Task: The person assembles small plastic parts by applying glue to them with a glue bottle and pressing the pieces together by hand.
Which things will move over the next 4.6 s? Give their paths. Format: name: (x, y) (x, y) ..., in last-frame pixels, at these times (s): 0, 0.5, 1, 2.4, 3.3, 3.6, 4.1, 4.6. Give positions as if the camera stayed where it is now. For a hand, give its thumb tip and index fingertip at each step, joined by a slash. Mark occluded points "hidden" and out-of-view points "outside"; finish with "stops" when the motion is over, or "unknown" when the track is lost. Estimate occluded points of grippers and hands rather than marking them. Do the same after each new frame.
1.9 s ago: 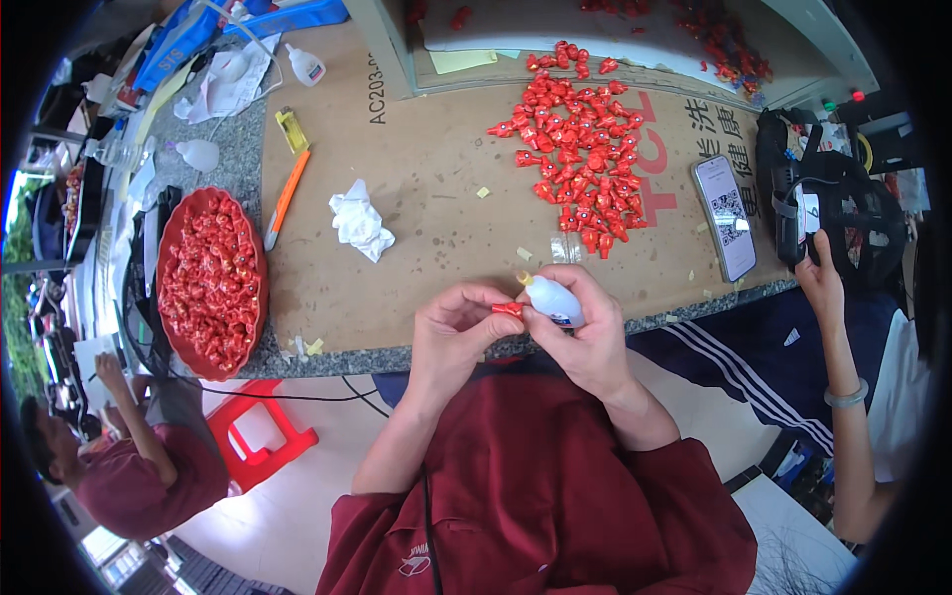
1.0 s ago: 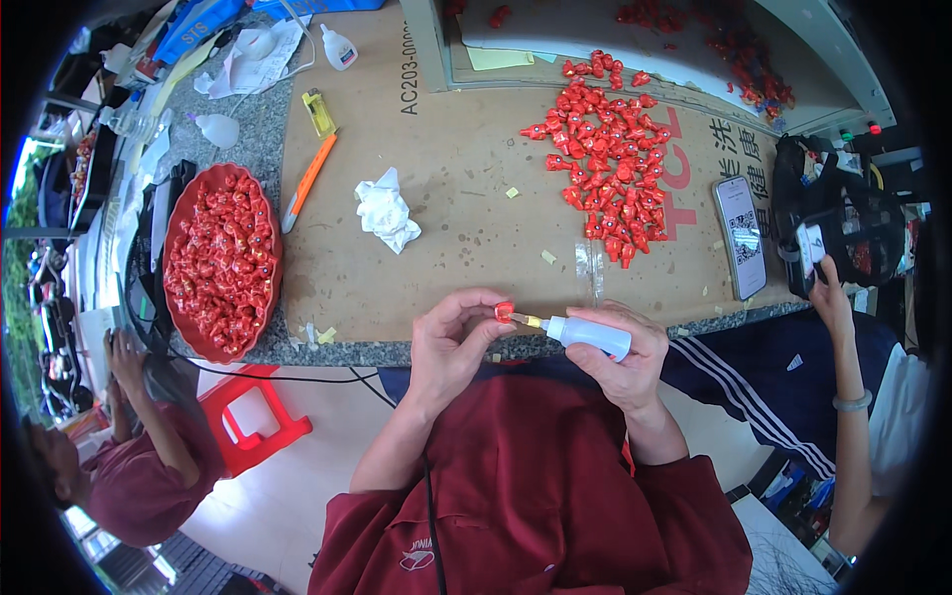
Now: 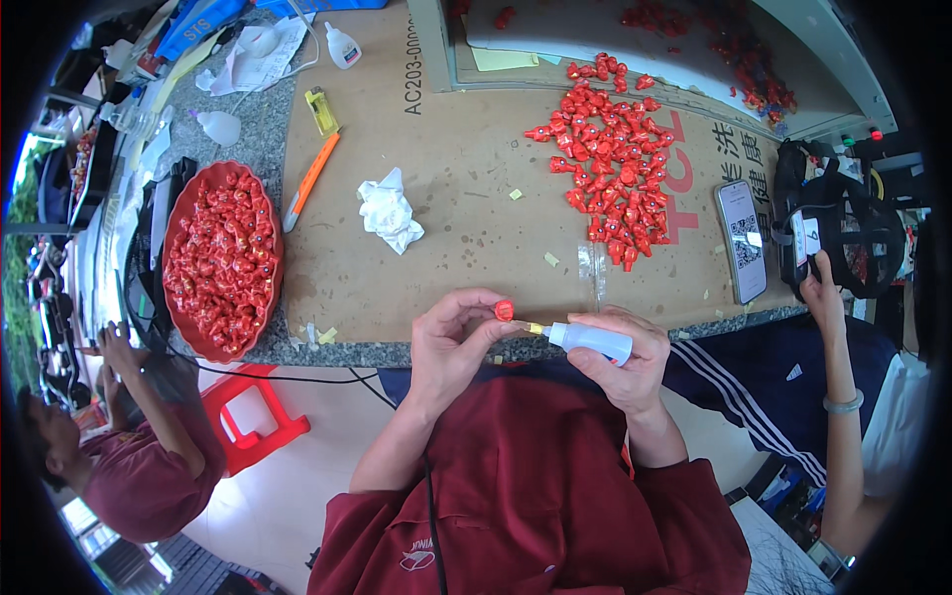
white glue bottle with yellow nozzle: (592, 341) (595, 335) (592, 329) (516, 234) stops
small red plastic part: (504, 311) (502, 309) (505, 314) (493, 314) (518, 321) (536, 327) (536, 335) (534, 344)
small red plastic mating part: hidden hidden hidden hidden (581, 253) (552, 324) (549, 328) (545, 335)
left hand: (505, 323)/(499, 299) (503, 322)/(497, 299) (505, 325)/(502, 299) (495, 327)/(486, 302) (518, 335)/(513, 308) (536, 340)/(531, 314) (532, 341)/(531, 323) (528, 346)/(527, 332)
right hand: (565, 354)/(577, 316) (570, 347)/(582, 311) (566, 342)/(577, 304) (528, 247)/(535, 209) (593, 245)/(583, 237) (566, 320)/(559, 305) (556, 334)/(552, 316) (548, 343)/(545, 327)

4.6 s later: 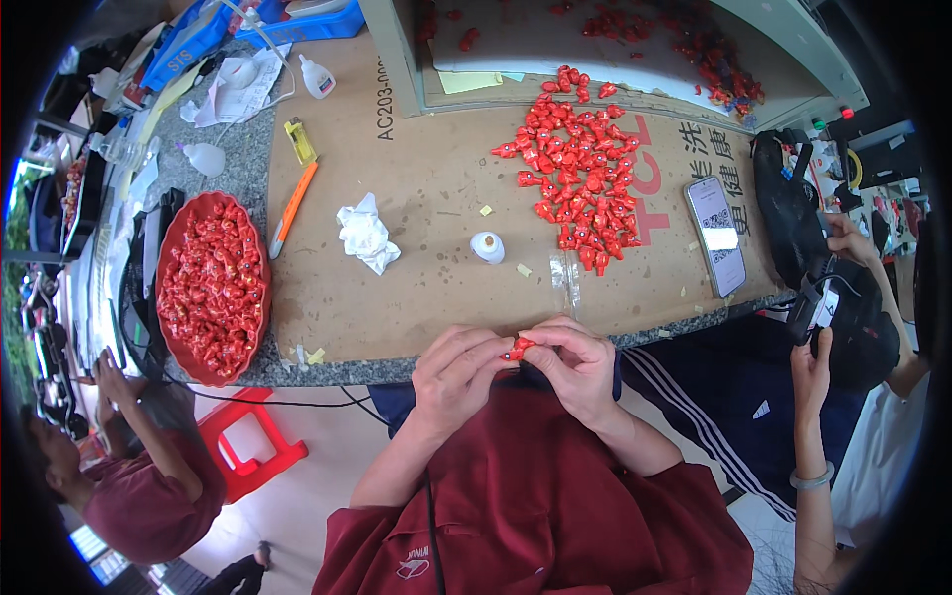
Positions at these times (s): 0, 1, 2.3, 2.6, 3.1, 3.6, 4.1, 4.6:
small red plastic part: (513, 353) (398, 344) (422, 362) (457, 358) (472, 352) (470, 351) (402, 335) hidden
small red plastic mating part: (524, 344) (408, 331) (435, 352) (469, 352) (486, 347) (484, 347) (415, 325) hidden
left hand: (508, 355)/(505, 341) (408, 352)/(394, 336) (426, 370)/(407, 357) (452, 363)/(448, 352) (467, 358)/(463, 340) (466, 359)/(462, 340) (400, 346)/(389, 325) (347, 289)/(331, 263)
right hand: (527, 350)/(523, 336) (418, 335)/(410, 321) (448, 353)/(440, 334) (480, 359)/(475, 345) (498, 352)/(494, 340) (496, 351)/(492, 340) (507, 321)/(509, 300) (492, 262)/(507, 229)

